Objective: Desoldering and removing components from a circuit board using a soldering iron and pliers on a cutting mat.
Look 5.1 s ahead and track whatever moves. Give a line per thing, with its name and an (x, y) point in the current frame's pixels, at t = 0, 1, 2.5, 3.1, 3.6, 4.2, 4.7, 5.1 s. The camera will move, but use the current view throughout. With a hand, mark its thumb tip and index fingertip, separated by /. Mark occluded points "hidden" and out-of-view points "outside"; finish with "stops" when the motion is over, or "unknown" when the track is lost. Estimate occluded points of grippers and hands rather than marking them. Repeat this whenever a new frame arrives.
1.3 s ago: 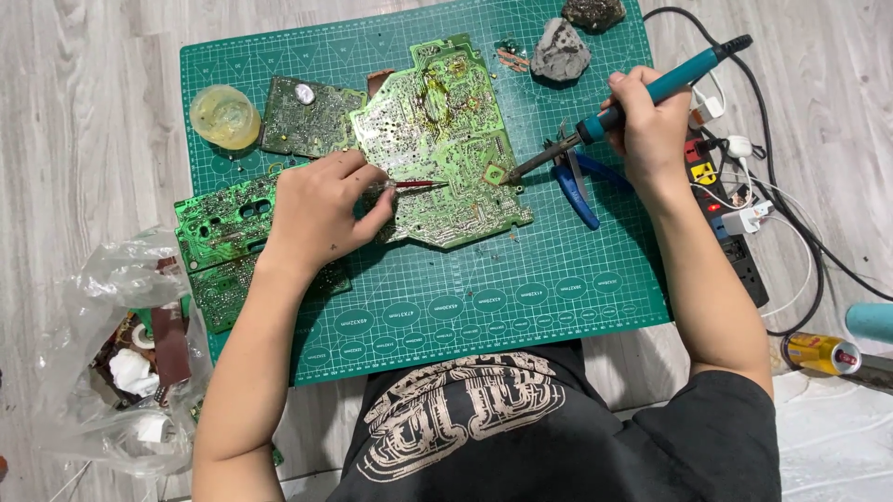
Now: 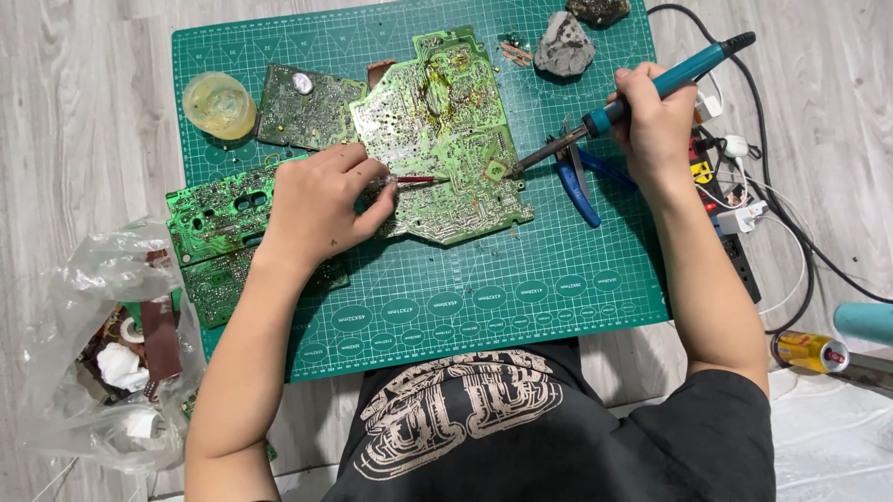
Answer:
teal soldering iron: (631, 103) (627, 108) (624, 113) stops
left hand: (387, 180)/(374, 174) (387, 180)/(374, 175) (388, 180)/(373, 176) (387, 181)/(373, 178) (388, 192)/(374, 188) (391, 201)/(379, 194) stops
right hand: (624, 72)/(630, 103) (620, 79)/(625, 106) (618, 80)/(619, 106) (617, 79)/(618, 107) (620, 87)/(621, 113) stops

